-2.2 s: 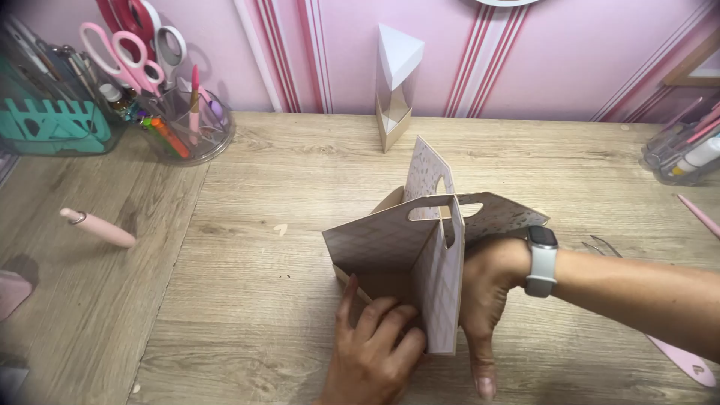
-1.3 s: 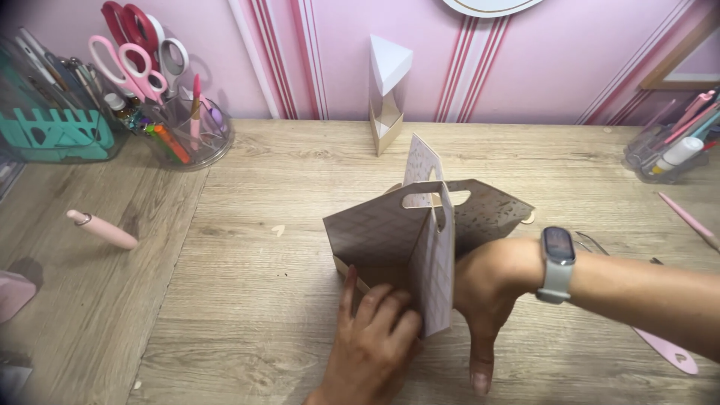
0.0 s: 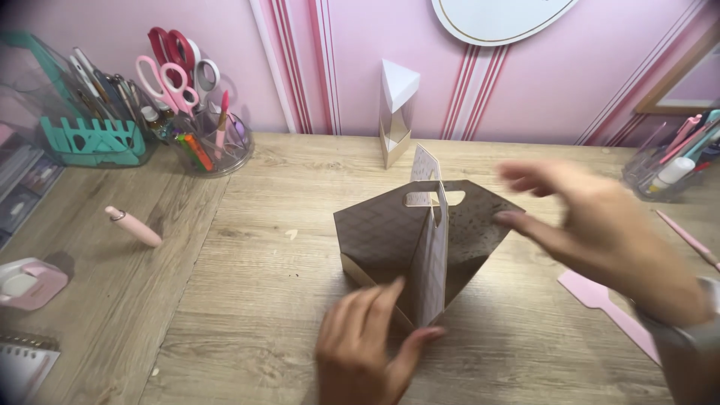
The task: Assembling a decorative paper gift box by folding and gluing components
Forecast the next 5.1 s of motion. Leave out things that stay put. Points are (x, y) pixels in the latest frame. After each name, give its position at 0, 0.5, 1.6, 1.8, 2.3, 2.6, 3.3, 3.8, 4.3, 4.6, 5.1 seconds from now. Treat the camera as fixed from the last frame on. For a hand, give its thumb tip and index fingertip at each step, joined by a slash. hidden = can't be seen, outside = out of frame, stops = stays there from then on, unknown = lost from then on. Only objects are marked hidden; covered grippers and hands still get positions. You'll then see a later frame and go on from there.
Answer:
decorative paper gift box with crossed dividers: (421, 247) (429, 256) (425, 242) (423, 246) (421, 246) (420, 245) (422, 242) (420, 239) (419, 238) (422, 233) (420, 227)
left hand: (442, 326)/(399, 282) (380, 261)/(349, 203) (425, 340)/(416, 308) (418, 332)/(408, 309) (351, 291)/(351, 281) (349, 288)/(351, 282) (343, 284)/(350, 285) (364, 304)/(335, 246) (384, 330)/(370, 315) (333, 302)/(355, 297) (359, 290)/(357, 293)
right hand: (502, 224)/(501, 174) (478, 261)/(458, 252) (411, 260)/(412, 265) (456, 283)/(452, 287) (451, 331)/(460, 332) (448, 327)/(455, 330) (455, 325)/(464, 330) (506, 251)/(501, 219) (483, 290)/(496, 292) (461, 303)/(471, 297) (463, 298)/(473, 306)

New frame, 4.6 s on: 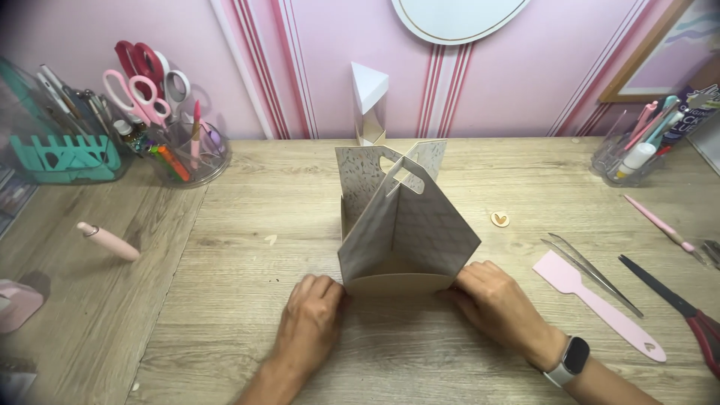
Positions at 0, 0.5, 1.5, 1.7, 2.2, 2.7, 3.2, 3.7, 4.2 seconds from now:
left hand: (317, 302)/(338, 295) (341, 288)/(339, 291) (317, 266)/(313, 256) (366, 321)/(348, 321) (330, 307)/(344, 304) (339, 301)/(343, 303) (357, 331)/(354, 332) (335, 312)/(344, 310) (320, 296)/(333, 298)
right hand: (441, 293)/(450, 287) (443, 289)/(453, 295) (419, 322)/(431, 320) (471, 257)/(470, 229) (449, 282)/(437, 269) (454, 284)/(443, 282) (492, 256)/(484, 253) (451, 287)/(449, 282) (443, 293)/(436, 284)

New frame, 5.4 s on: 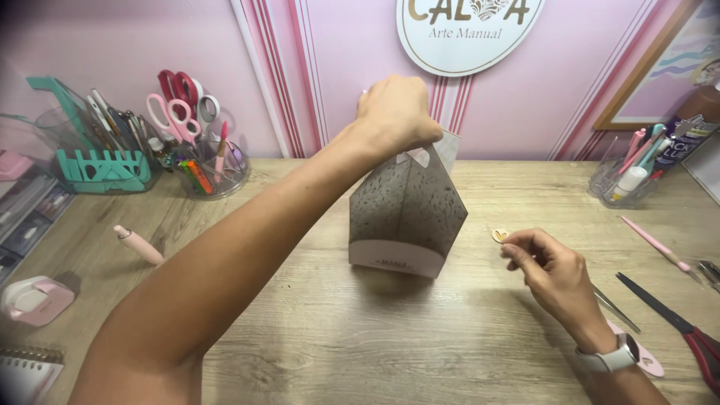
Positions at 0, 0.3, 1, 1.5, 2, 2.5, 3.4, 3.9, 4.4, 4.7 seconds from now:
decorative paper gift box with crossed dividers: (405, 214) (411, 211) (416, 208) (422, 212) (412, 213) (417, 216) (390, 253) (388, 241) (383, 237) (385, 234)
left hand: (417, 132)/(411, 129) (419, 129)/(451, 120) (454, 131)/(429, 114) (428, 153)/(423, 154) (415, 120)/(441, 111) (433, 143)/(410, 134) (363, 152)/(356, 144) (408, 285)/(411, 267) (402, 295)/(453, 265) (411, 288)/(451, 269)
right hand: (504, 252)/(504, 248) (496, 268)/(497, 263) (480, 277)/(481, 271) (476, 280)/(477, 275) (475, 281)/(477, 277) (480, 292)/(491, 234) (455, 299)/(464, 268) (452, 281)/(457, 249) (449, 289)/(452, 260) (448, 289)/(468, 241)

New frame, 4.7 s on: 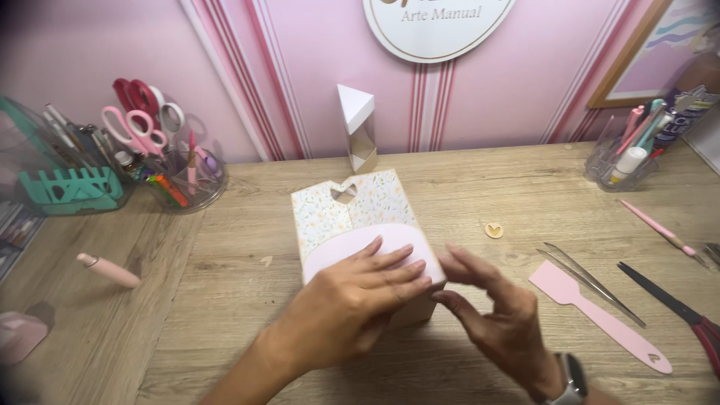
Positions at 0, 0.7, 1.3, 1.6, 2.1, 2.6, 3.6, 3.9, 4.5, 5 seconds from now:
left hand: (392, 305)/(433, 283) (322, 319)/(318, 307) (360, 311)/(318, 304) (346, 306)/(321, 307) (324, 317)/(316, 313) (342, 322)/(317, 304) (330, 312)/(313, 307) (339, 317)/(314, 310) (334, 311)/(315, 316) (359, 298)/(312, 304)
right hand: (435, 299)/(453, 248) (434, 285)/(423, 262) (397, 300)/(428, 267) (415, 290)/(419, 264) (431, 296)/(433, 264) (425, 286)/(422, 253) (427, 280)/(429, 262) (433, 274)/(424, 257) (430, 275)/(419, 256) (394, 289)/(423, 261)

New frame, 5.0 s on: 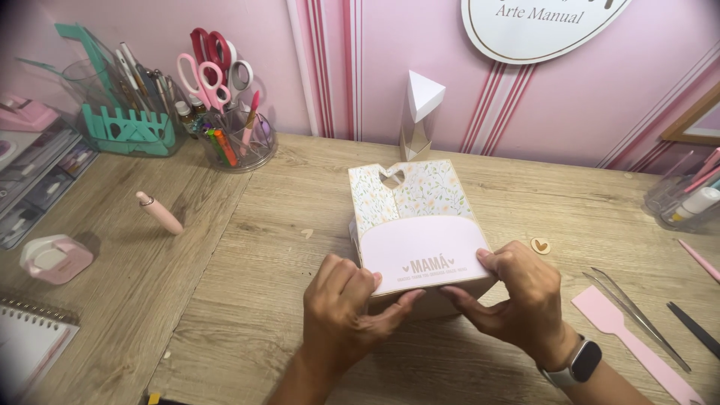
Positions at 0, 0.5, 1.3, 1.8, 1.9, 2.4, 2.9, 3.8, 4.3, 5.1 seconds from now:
left hand: (419, 289)/(373, 286) (382, 293)/(379, 286) (375, 302)/(376, 288) (375, 283)/(350, 302) (371, 278)/(360, 295) (369, 246)/(355, 280) (369, 253)/(359, 273) (366, 255)/(355, 281) (367, 252)/(355, 282) (409, 287)/(383, 262)
right hand: (447, 288)/(484, 266) (494, 281)/(482, 259) (496, 288)/(481, 264) (493, 274)/(494, 282) (487, 270)/(498, 281) (483, 238)/(500, 276) (486, 237)/(514, 273) stops

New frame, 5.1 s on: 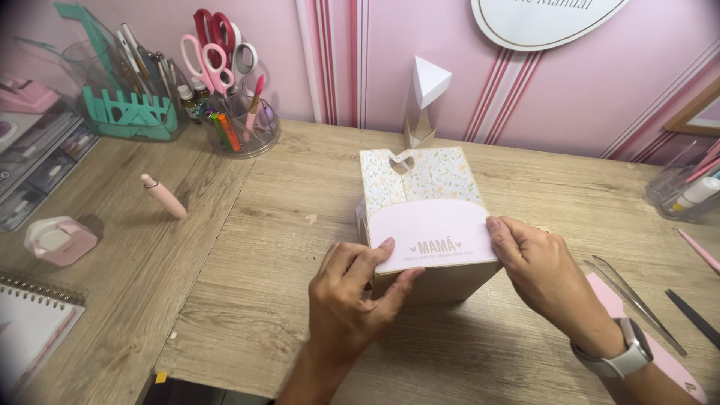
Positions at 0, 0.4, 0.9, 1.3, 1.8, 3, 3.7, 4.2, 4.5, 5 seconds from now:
left hand: (415, 270)/(389, 245) (384, 273)/(390, 244) (445, 294)/(382, 251) (399, 269)/(386, 250) (369, 266)/(387, 251) (371, 247)/(366, 239) (368, 228)/(361, 259) stops
right hand: (491, 224)/(515, 258) (491, 223)/(517, 257) (492, 224)/(516, 258) (492, 223)/(518, 256) (489, 224)/(515, 257) (487, 239)/(519, 260) (480, 207)/(488, 234) (482, 207)/(488, 237) stops

